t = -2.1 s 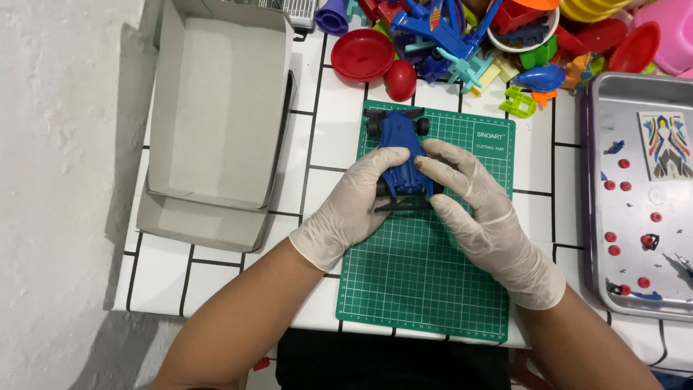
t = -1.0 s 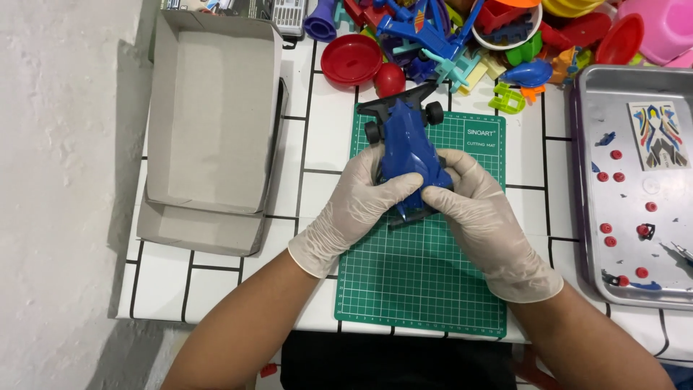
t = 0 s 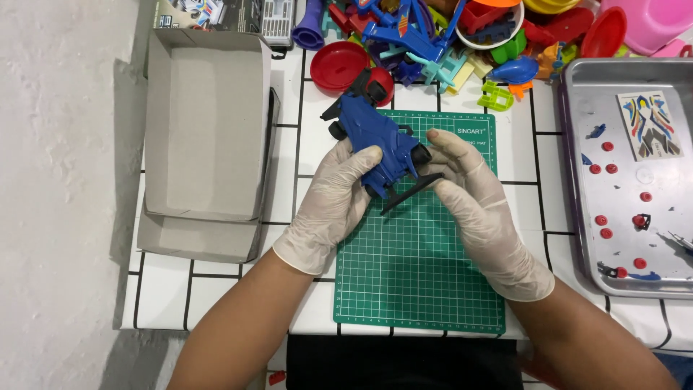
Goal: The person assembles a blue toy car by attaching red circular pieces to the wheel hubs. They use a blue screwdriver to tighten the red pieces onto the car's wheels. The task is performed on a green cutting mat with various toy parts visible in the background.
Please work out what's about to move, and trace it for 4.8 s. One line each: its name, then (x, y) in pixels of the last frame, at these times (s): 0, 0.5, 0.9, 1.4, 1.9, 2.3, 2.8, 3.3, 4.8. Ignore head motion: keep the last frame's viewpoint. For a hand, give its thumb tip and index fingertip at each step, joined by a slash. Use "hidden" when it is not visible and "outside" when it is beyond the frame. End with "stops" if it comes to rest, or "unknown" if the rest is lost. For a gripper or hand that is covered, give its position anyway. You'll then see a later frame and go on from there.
blue toy car: (377, 143) (379, 145) (377, 145) (368, 142) (362, 140) (369, 144) (367, 143) (368, 145) (360, 148)
small black plastic clip: (644, 222) (644, 222) (644, 222) (644, 222) (644, 222) (644, 222) (645, 220) (532, 212) (393, 175)
left hand: (386, 146)/(381, 128) (387, 144)/(382, 132) (384, 146)/(378, 133) (388, 144)/(377, 132) (369, 144)/(369, 124) (376, 148)/(376, 128) (373, 147)/(371, 123) (377, 149)/(378, 124) (383, 137)/(370, 126)
right hand: (438, 180)/(435, 131) (426, 181)/(432, 142) (422, 175)/(423, 139) (425, 173)/(430, 153) (560, 183)/(564, 162) (641, 239)/(644, 217) (647, 229)/(638, 220) (540, 218)/(546, 206) (405, 181)/(397, 162)

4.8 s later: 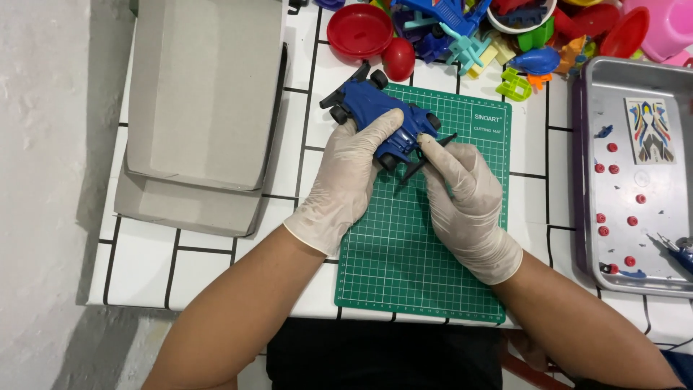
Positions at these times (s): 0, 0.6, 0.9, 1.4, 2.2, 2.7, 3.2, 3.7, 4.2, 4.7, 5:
blue toy car: (383, 121) (383, 122) (387, 126) (391, 129) (391, 131) (391, 128) (391, 129) (404, 135) stops
left hand: (415, 110)/(392, 99) (412, 111)/(391, 103) (415, 117)/(396, 107) (423, 119)/(403, 109) (424, 118)/(405, 112) (420, 116)/(408, 112) (417, 116)/(406, 113) (425, 120)/(416, 119) (428, 125)/(420, 127) stops
right hand: (428, 162)/(425, 140) (425, 162)/(427, 145) (430, 160)/(428, 144) (424, 159)/(423, 150) (421, 149)/(427, 145) (418, 155)/(422, 146) (418, 154)/(429, 143) (421, 161)/(437, 154) (427, 166)/(439, 162) (424, 167)/(440, 158) (439, 172)/(439, 156)

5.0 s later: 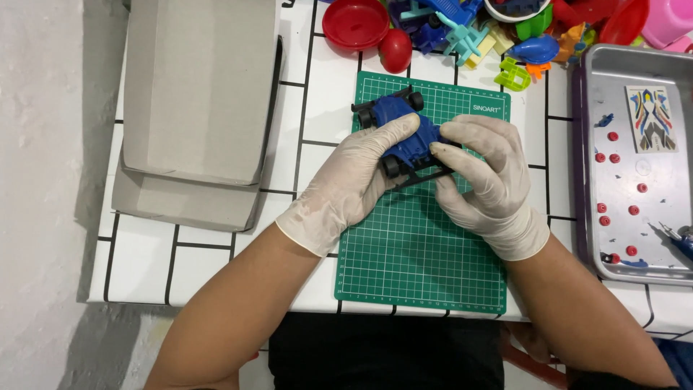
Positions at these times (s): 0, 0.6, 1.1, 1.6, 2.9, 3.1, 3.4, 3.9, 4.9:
blue toy car: (403, 130) (398, 132) (395, 130) (400, 114) (414, 110) (413, 110) (406, 114) (409, 120) (426, 118)
left hand: (421, 116)/(418, 119) (422, 115)/(416, 121) (418, 113)/(415, 116) (423, 108)/(406, 94) (435, 165)/(403, 83) (430, 124)/(415, 77) (421, 107)/(405, 88) (406, 101)/(412, 105) (447, 141)/(435, 104)
right hand: (435, 164)/(435, 148) (434, 151)/(422, 147) (428, 157)/(419, 148) (448, 162)/(480, 101) (439, 164)/(462, 103) (444, 169)/(458, 103) (452, 156)/(443, 105) (480, 149)/(442, 104) (437, 154)/(437, 117)

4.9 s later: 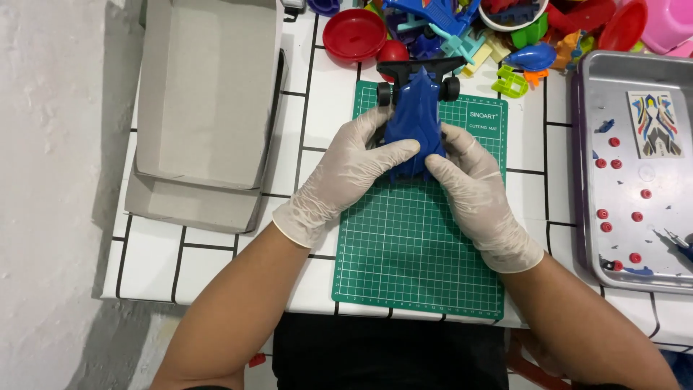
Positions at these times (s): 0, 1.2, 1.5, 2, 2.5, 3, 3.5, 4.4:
blue toy car: (415, 125) (409, 133) (407, 134) (401, 139) (415, 150) (418, 156) stops
left hand: (432, 146)/(422, 111) (429, 146)/(420, 118) (429, 140)/(421, 116) (421, 126)/(415, 115) (421, 141)/(422, 129) (424, 149)/(426, 132) (424, 148)/(427, 130) (426, 153)/(429, 132)
right hand: (427, 159)/(428, 123) (408, 167)/(411, 143) (406, 163)/(416, 129) (493, 137)/(505, 108) (643, 217)/(637, 210) (633, 220)/(630, 214) (673, 206)/(657, 191) (607, 220)/(604, 216)

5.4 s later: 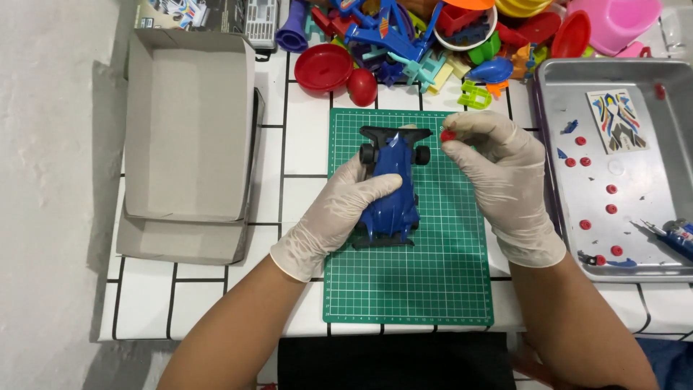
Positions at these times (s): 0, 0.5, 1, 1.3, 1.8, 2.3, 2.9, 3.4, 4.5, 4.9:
blue toy car: (390, 186) (397, 196) (399, 197) (398, 196) (398, 197) (398, 197) (388, 187) stops
red circular piece: (447, 135) (449, 151) (445, 151) (444, 151) (444, 152) (444, 153) (428, 136) (437, 145) (433, 139) (430, 136)
left hand: (399, 176)/(407, 156) (404, 188)/(410, 169) (407, 191)/(414, 169) (407, 191)/(416, 176) (407, 193)/(415, 173) (407, 195)/(414, 174) (394, 179)/(402, 162) (400, 187)/(409, 173) (398, 184)/(406, 167) (397, 181)/(406, 166)
right hand: (444, 146)/(450, 123) (447, 159)/(451, 141) (445, 156)/(446, 141) (444, 156)/(445, 142) (444, 157)/(444, 144) (444, 158)/(444, 145) (439, 160)/(451, 114) (441, 152)/(442, 135) (607, 187)/(600, 178) (598, 181)/(591, 178)

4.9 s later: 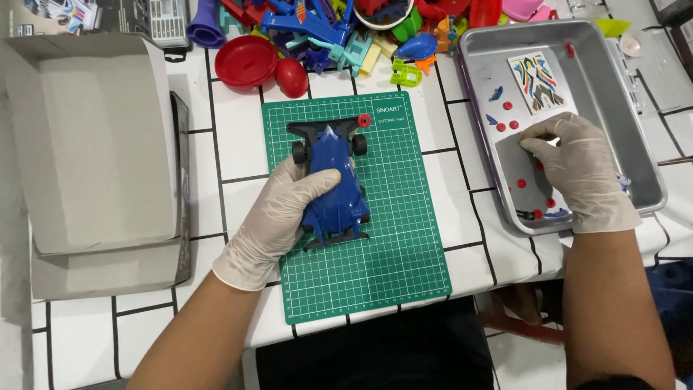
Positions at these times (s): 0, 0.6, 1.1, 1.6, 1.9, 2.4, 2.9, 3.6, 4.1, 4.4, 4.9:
blue toy car: (332, 182) (332, 184) (337, 186) (353, 194) (345, 195) (344, 194) (344, 194) (342, 192) (340, 193) (340, 192) (335, 190)
red circular piece: (364, 120) (363, 123) (367, 124) (374, 131) (370, 132) (369, 133) (369, 133) (365, 131) (365, 130) (365, 128) (354, 125)
tiny metal screw: hidden (462, 133) (391, 126) (377, 130) (376, 132) (376, 134) (376, 133) (372, 131) (372, 130) (370, 130) (359, 126)
left hand: (337, 171)/(346, 154) (338, 173)/(346, 158) (345, 178)/(355, 160) (366, 200)/(366, 172) (372, 190)/(370, 154) (370, 193)/(367, 139) (371, 194)/(364, 134) (363, 194)/(357, 123) (361, 194)/(356, 122) (361, 194)/(357, 122) (357, 191)/(350, 118)
right hand: (530, 142)/(523, 140) (469, 136)/(479, 117) (395, 120)/(397, 117) (377, 126)/(383, 127) (377, 129)/(385, 131) (376, 127)/(383, 130) (375, 125)/(383, 128) (374, 123)/(378, 125) (377, 119)/(378, 121) (376, 120)/(377, 123) (372, 126)/(378, 116)

